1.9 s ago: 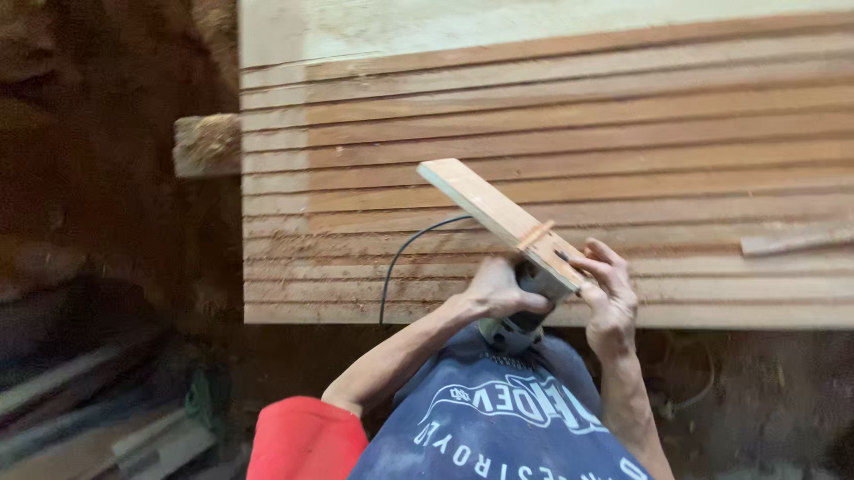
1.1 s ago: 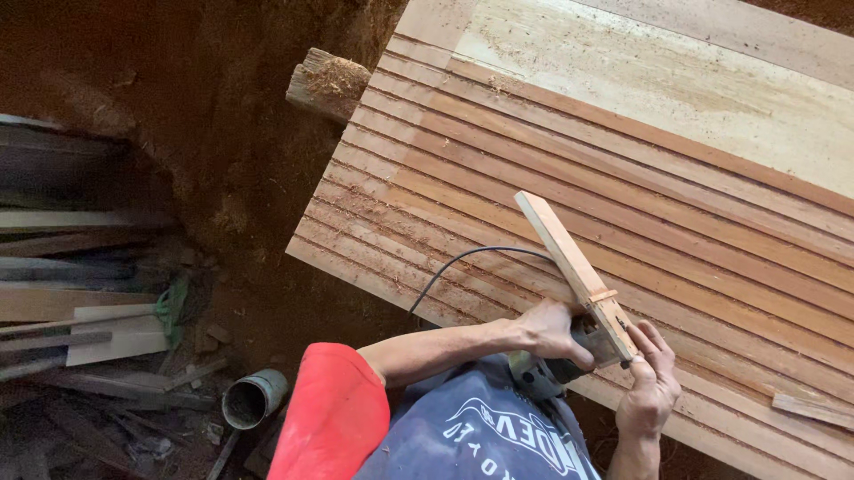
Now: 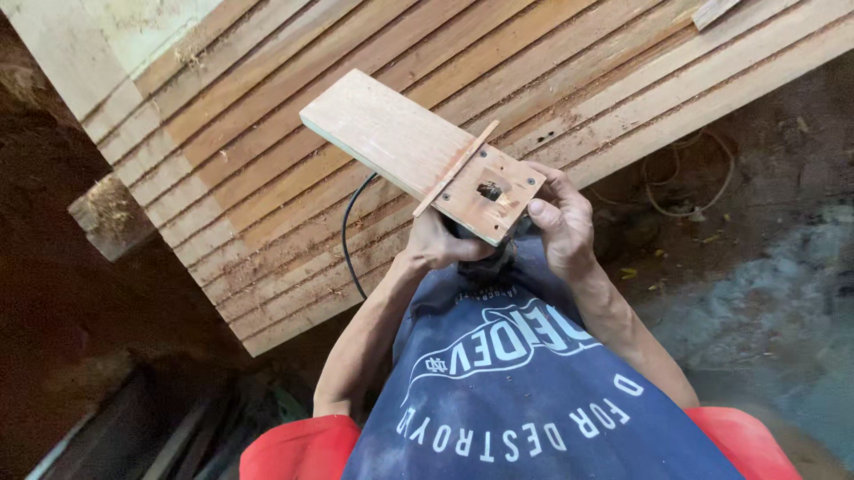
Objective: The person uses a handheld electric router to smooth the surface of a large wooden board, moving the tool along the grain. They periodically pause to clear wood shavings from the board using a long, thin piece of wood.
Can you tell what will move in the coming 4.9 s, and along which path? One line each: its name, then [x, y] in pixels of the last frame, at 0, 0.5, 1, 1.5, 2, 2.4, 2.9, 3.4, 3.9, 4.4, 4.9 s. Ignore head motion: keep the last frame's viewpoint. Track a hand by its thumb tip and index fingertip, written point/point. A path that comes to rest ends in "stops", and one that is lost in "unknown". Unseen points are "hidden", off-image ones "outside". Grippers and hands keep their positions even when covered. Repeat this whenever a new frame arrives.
electric trim router with wooden guide base: [478, 220] [502, 213] [508, 212] [497, 207] [498, 181] [506, 174] [559, 189] [598, 104] [537, 17] [362, 251] [300, 370]
left hand: [490, 247]/[482, 184] [522, 234]/[513, 194] [524, 231]/[505, 185] [516, 224]/[506, 184] [504, 202]/[496, 153] [516, 188]/[501, 155] [599, 218]/[586, 166] [585, 219]/[526, 172] [323, 266]/[307, 241] [283, 268]/[275, 192] [267, 381]/[280, 345]
right hand: [535, 204]/[526, 167] [561, 189]/[550, 174] [563, 188]/[548, 174] [546, 182]/[542, 166] [549, 203]/[531, 213] [567, 209]/[528, 216] [624, 204]/[539, 177] [668, 118]/[615, 96] [577, 76]/[573, 4] [366, 259]/[417, 190] [282, 354]/[323, 322]

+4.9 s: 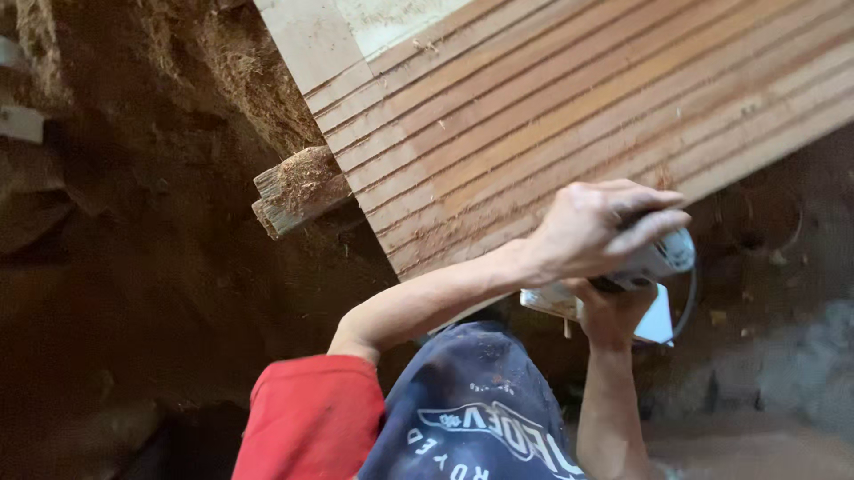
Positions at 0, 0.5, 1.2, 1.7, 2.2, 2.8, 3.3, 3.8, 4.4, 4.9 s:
electric trim router with wooden guide base: [634, 260] [503, 287] [497, 183] [488, 111] [398, 93] [313, 83] [312, 72] [323, 65] stops
left hand: [675, 227]/[674, 199] [518, 238]/[515, 216] [511, 121]/[510, 114] [481, 122]/[473, 100] [403, 94]/[413, 86] [303, 101]/[326, 60] [300, 89]/[324, 49] [312, 74]/[338, 39] [317, 69]/[341, 28] [338, 89]/[351, 42]
right hand: [567, 272]/[604, 244] [457, 305]/[495, 263] [458, 204]/[498, 185] [455, 117]/[479, 111] [382, 156]/[429, 118] [355, 155]/[395, 133] [336, 156]/[380, 128] [347, 151]/[390, 117] [335, 118]/[378, 98] [343, 105]/[381, 95]

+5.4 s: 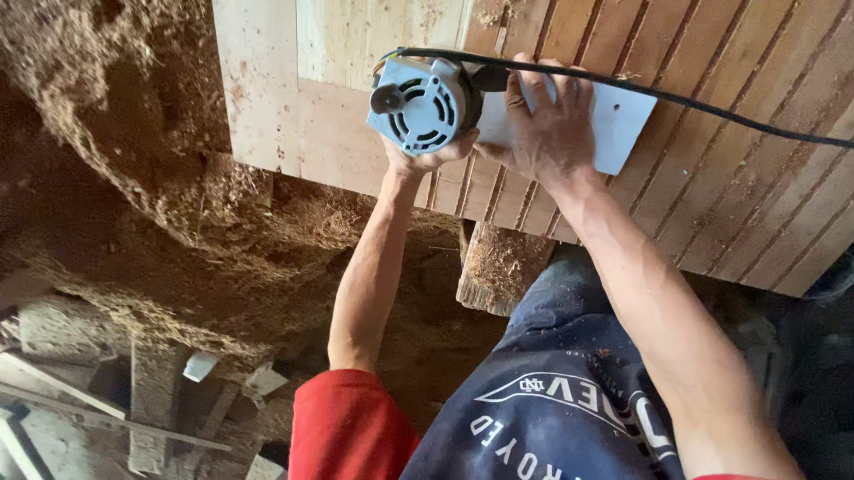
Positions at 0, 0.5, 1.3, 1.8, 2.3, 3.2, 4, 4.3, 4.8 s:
electric trim router with wooden guide base: [434, 107] [433, 113] [433, 119] [435, 116] [423, 195] [423, 174] outside outside outside
left hand: [471, 133]/[436, 81] [475, 133]/[449, 94] [466, 142]/[442, 101] [469, 140]/[446, 99] [459, 199]/[438, 162] [454, 166]/[430, 128] [502, 23]/outside outside outside
right hand: [479, 158]/[518, 80] [483, 153]/[519, 74] [480, 149]/[511, 90] [485, 152]/[516, 96] [468, 205]/[498, 164] [469, 190]/[492, 144] [508, 53]/outside [513, 12]/outside outside

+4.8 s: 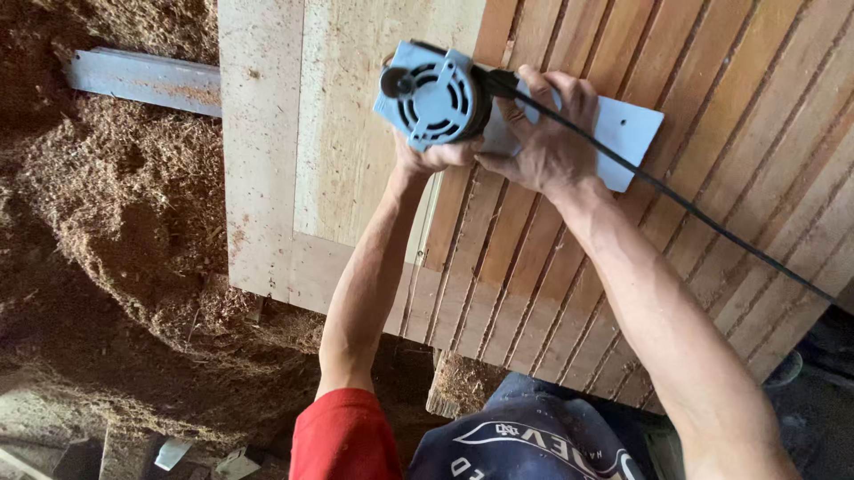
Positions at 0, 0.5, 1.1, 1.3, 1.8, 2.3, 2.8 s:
electric trim router with wooden guide base: [443, 100] [460, 37] outside outside outside outside outside
left hand: [476, 147]/[458, 107] [493, 84]/[469, 26] [514, 22]/outside outside outside outside outside
right hand: [483, 165]/[500, 98] [497, 115]/[517, 36] [511, 66]/outside [522, 39]/outside outside outside outside

